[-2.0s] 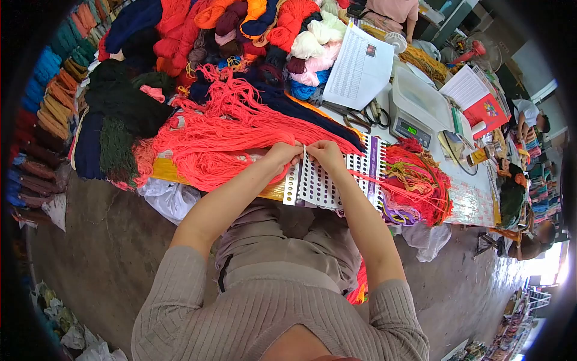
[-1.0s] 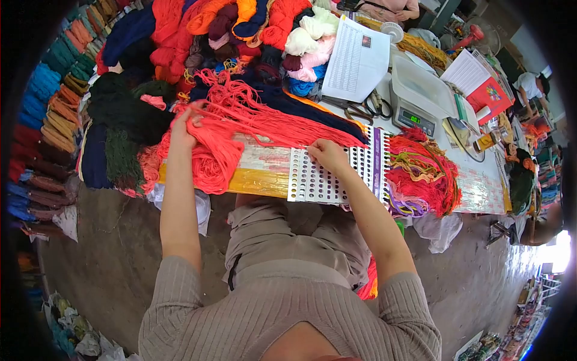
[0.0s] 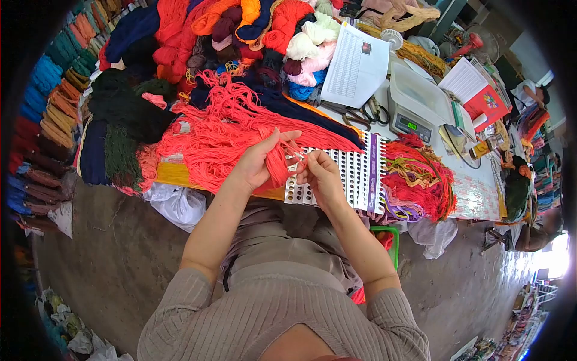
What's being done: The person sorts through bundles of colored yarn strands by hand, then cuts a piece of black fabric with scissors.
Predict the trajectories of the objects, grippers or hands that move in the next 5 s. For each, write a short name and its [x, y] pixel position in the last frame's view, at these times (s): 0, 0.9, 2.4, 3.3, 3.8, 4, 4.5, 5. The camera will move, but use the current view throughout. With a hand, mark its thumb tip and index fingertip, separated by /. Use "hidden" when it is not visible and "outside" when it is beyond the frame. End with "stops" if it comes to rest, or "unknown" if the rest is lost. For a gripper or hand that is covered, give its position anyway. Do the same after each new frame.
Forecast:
coral yarn bundle: [239, 159] [239, 157] [237, 163] [221, 151] [237, 154] [236, 155] [235, 153] [209, 144]
left hand: [275, 130]/[299, 135] [276, 128]/[297, 133] [275, 127]/[294, 140] [282, 132]/[292, 137] [310, 148]/[311, 152] [310, 149]/[310, 154] [307, 144]/[310, 148] [195, 99]/[198, 99]
right hand: [311, 154]/[305, 162] [313, 156]/[305, 163] [321, 156]/[318, 160] [327, 151]/[329, 149] [317, 149]/[317, 152] [316, 147]/[319, 151] [318, 147]/[318, 151] [317, 151]/[319, 158]

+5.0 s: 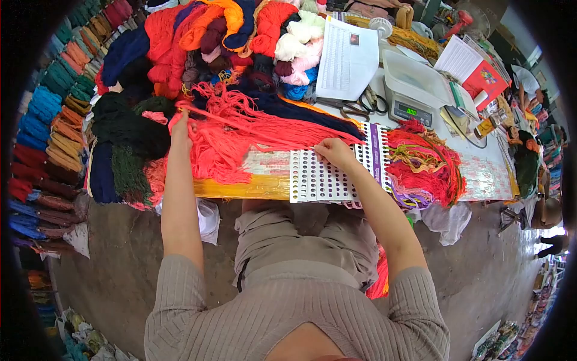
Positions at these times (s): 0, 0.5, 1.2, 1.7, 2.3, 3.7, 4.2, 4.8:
coral yarn bundle: [212, 153] [240, 157] [237, 156] [236, 155] [236, 156] [238, 167] [233, 155] [222, 158]
left hand: [193, 111]/[196, 111] [290, 134]/[311, 138] [277, 126]/[299, 128] [277, 125]/[300, 127] [276, 123]/[302, 128] [318, 144]/[319, 149] [284, 116]/[290, 115] [203, 106]/[206, 106]
right hand: [317, 148]/[320, 155] [298, 152]/[296, 156] [318, 150]/[314, 158] [319, 151]/[315, 160] [313, 157]/[309, 165] [325, 145]/[326, 149] [324, 147]/[327, 150] [325, 147]/[328, 156]

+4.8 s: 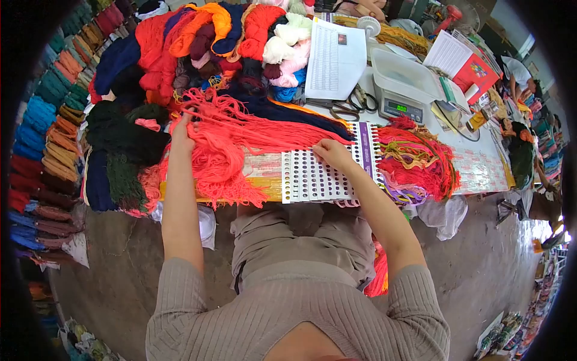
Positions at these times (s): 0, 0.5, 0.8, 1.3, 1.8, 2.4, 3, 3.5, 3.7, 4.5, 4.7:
coral yarn bundle: [215, 162] [236, 164] [234, 163] [234, 163] [233, 164] [233, 164] [233, 164] [185, 143] [230, 166] [234, 159] [225, 151]
left hand: [194, 112]/[197, 111] [286, 136]/[308, 140] [272, 129]/[299, 132] [282, 132]/[300, 135] [283, 135]/[302, 139] [278, 132]/[298, 138] [183, 122]/[182, 132] [200, 97]/[216, 93] [290, 135]/[304, 143] [304, 137]/[305, 142] [277, 109]/[285, 112]
right hand: [315, 147]/[319, 156] [294, 154]/[293, 158] [305, 151]/[303, 160] [314, 153]/[310, 164] [317, 152]/[312, 163] [322, 150]/[311, 163] [459, 136]/[451, 127] [397, 125]/[396, 120] [329, 147]/[330, 147] [321, 148]/[325, 151] [322, 148]/[327, 149]

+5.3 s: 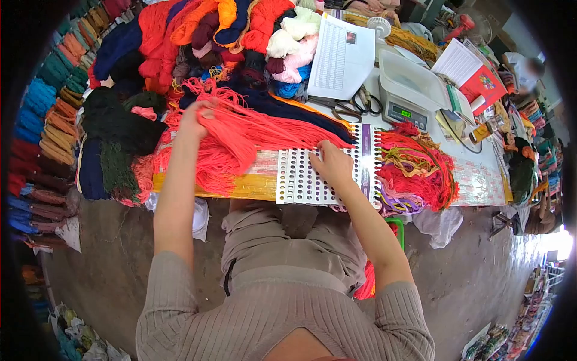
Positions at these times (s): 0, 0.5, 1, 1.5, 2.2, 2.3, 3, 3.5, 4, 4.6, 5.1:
coral yarn bundle: [221, 149] [236, 157] [236, 161] [239, 156] [241, 155] [236, 159] [233, 159] [231, 165] [230, 165] [227, 165] [224, 165]
left hand: [210, 103]/[213, 101] [298, 137]/[315, 142] [285, 124]/[308, 127] [283, 123]/[307, 124] [283, 122]/[305, 121] [285, 122]/[305, 125] [281, 120]/[302, 128] [280, 123]/[302, 132] [280, 123]/[301, 132] [280, 123]/[299, 132] [274, 118]/[295, 128]
right hand: [313, 155]/[323, 148] [301, 156]/[302, 153] [324, 153]/[318, 161] [329, 154]/[323, 164] [330, 152]/[323, 162] [329, 152]/[322, 162] [310, 163]/[304, 168] [317, 163]/[315, 171] [317, 162]/[315, 169] [322, 159]/[312, 167] [308, 167]/[303, 171]

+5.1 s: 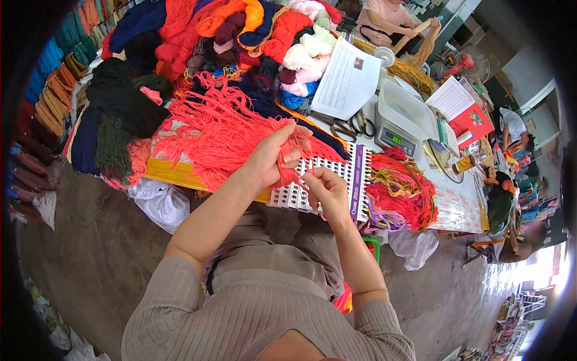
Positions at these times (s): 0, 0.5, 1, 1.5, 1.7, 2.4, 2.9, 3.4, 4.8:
coral yarn bundle: [236, 157] [216, 147] [230, 146] [239, 164] [240, 162] [257, 154] [223, 145] [257, 159] [255, 157]
left hand: [291, 123]/[308, 135] [136, 102]/[140, 100] [287, 120]/[298, 125] [322, 158]/[321, 164] [324, 158]/[323, 163] [323, 161]/[322, 163] [225, 100]/[228, 100] [312, 140]/[330, 152] [302, 128]/[326, 144]
right hand: [314, 172]/[308, 175] [482, 186]/[478, 184] [354, 159]/[356, 154] [328, 159]/[327, 162] [327, 158]/[327, 161] [332, 162]/[335, 162] [323, 163]/[328, 158] [321, 164]/[317, 166] [335, 171]/[328, 177]

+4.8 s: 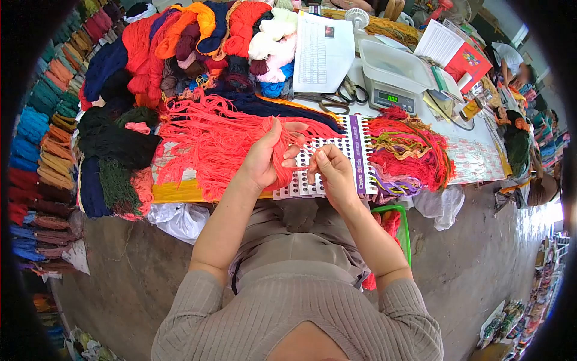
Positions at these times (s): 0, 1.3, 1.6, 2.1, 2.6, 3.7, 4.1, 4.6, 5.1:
coral yarn bundle: [234, 161] [243, 163] [200, 165] [240, 162] [240, 163] [214, 157] [244, 161] stops
left hand: [273, 117]/[304, 126] [232, 123]/[236, 137] [118, 142]/[127, 133] [303, 130]/[314, 141] [325, 138]/[326, 142] [186, 105]/[191, 107] [297, 133]/[318, 139] [277, 122]/[304, 125] [272, 122]/[300, 127]
right hand: [320, 151]/[315, 159] [409, 128]/[398, 124] [512, 160]/[507, 156] [331, 141]/[331, 142] [329, 136]/[330, 140] [329, 137]/[330, 144] [299, 154]/[297, 155] [323, 149]/[317, 157] [326, 151]/[321, 161]

